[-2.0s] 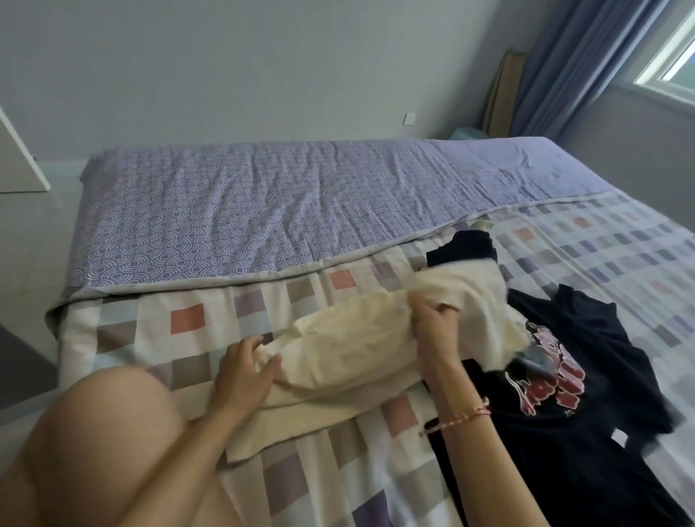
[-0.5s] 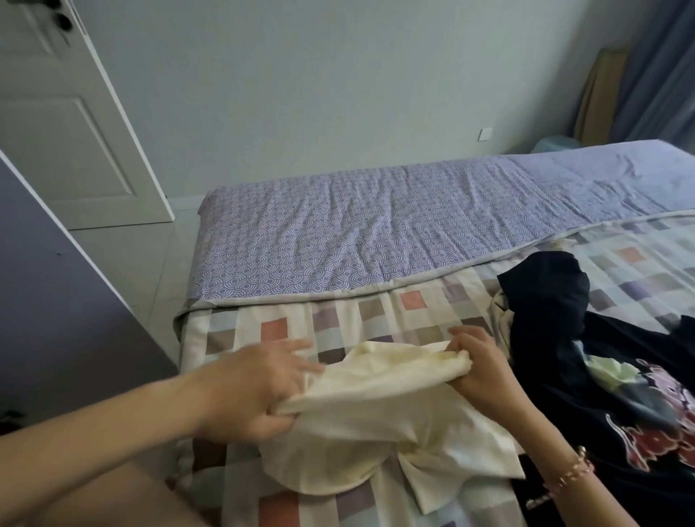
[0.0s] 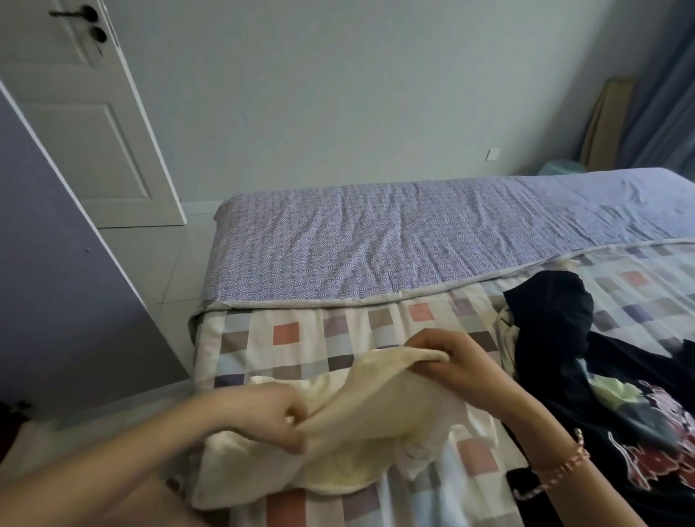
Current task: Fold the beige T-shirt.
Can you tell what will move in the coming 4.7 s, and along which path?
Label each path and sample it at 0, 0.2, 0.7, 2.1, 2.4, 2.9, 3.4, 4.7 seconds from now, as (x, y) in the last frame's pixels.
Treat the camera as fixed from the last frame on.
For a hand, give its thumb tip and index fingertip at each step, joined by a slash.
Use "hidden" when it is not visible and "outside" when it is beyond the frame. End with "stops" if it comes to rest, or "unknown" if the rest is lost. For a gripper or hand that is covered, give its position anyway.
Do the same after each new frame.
beige T-shirt: (358, 424) (365, 420) (349, 426) (408, 265) (356, 181) (317, 119) (284, 159) outside
left hand: (308, 452)/(289, 444) (333, 479)/(321, 470) (228, 451)/(270, 419) (137, 88)/(123, 16) outside outside outside outside
right hand: (400, 363)/(405, 365) (449, 347)/(428, 346) (398, 437)/(380, 391) (479, 126)/(533, 142) outside outside outside/(492, 13) outside

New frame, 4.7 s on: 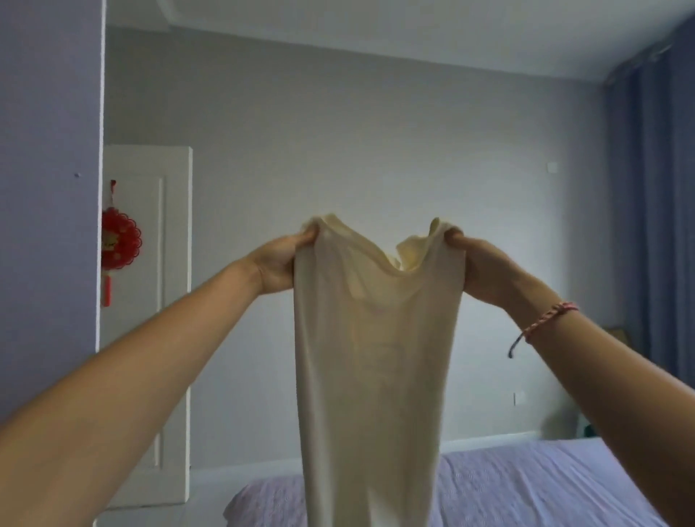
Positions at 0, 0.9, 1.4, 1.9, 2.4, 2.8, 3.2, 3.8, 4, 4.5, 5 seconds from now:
beige T-shirt: (375, 380) outside outside outside outside outside outside outside outside outside outside
left hand: (321, 227)/(340, 244) outside outside outside outside outside outside outside outside outside (312, 521)/(310, 525)
right hand: (443, 235)/(424, 239) outside outside outside outside outside outside outside outside outside (395, 509)/(398, 499)

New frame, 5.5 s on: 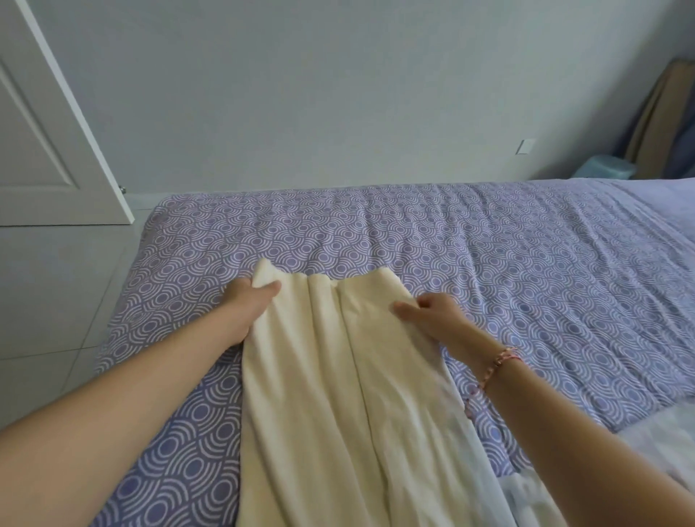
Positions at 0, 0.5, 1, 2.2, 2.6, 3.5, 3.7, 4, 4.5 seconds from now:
beige T-shirt: (358, 413) (365, 413) (360, 435) (368, 417) (374, 421) (354, 409) (359, 413) (370, 408) (382, 497)
left hand: (277, 278)/(267, 286) (297, 267)/(281, 266) (252, 281)/(259, 286) (315, 272)/(309, 282) (280, 278)/(287, 277) (278, 258)/(270, 268) (273, 259)/(270, 260) (298, 283)/(273, 276) (256, 487)/(296, 489)
right hand: (393, 304)/(411, 316) (412, 286)/(422, 281) (332, 329)/(343, 345) (303, 232)/(324, 235) (341, 275)/(348, 294) (308, 322)/(319, 332) (325, 330)/(345, 347) (401, 294)/(426, 292) (500, 459)/(469, 441)

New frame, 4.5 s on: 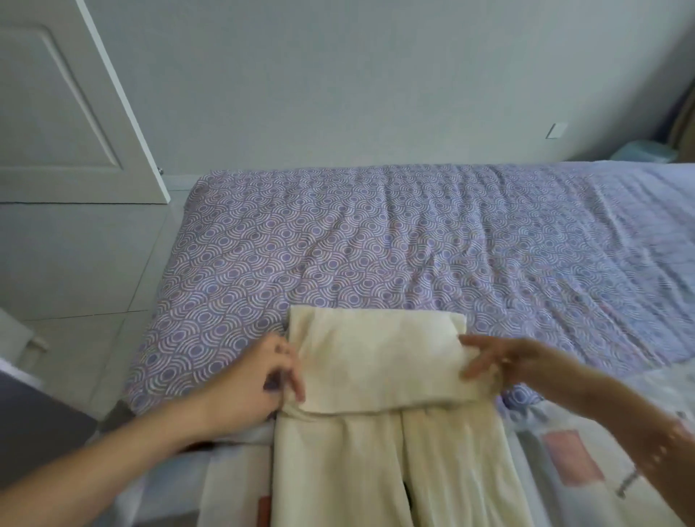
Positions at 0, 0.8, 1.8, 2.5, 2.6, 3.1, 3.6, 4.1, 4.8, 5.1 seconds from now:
beige T-shirt: (389, 413) (393, 429) outside outside outside outside outside outside outside outside
left hand: (287, 398)/(319, 397) (297, 314)/(281, 312) (265, 468)/(268, 475) (307, 430)/(278, 415) (311, 427)/(299, 417) outside outside outside/(274, 512) outside outside
right hand: (494, 394)/(467, 378) (438, 336)/(447, 327) (542, 488)/(531, 484) (467, 451)/(469, 434) (477, 444)/(476, 427) outside outside outside/(513, 496) outside outside

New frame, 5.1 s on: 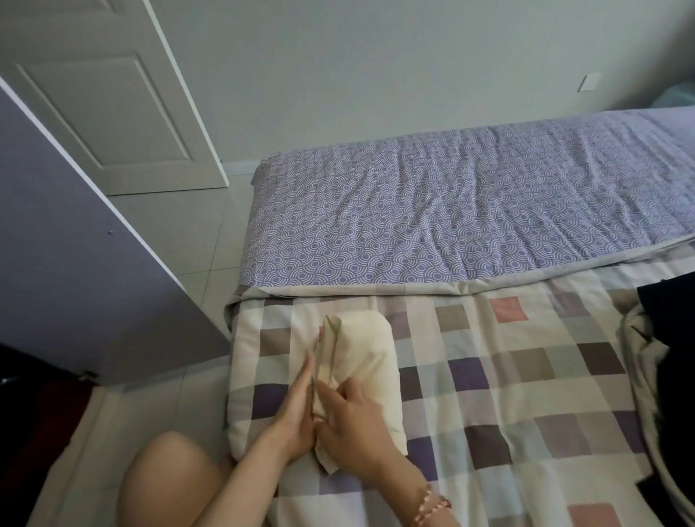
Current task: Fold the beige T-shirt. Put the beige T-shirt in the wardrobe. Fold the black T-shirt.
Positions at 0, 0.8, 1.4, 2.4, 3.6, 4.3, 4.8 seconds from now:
black T-shirt with green-gray print: (673, 353) (673, 353) (673, 353) (673, 353) (673, 353) outside outside
left hand: (323, 353)/(353, 372) (316, 341)/(317, 334) unknown
right hand: (320, 410)/(312, 380) (385, 371)/(380, 350) unknown

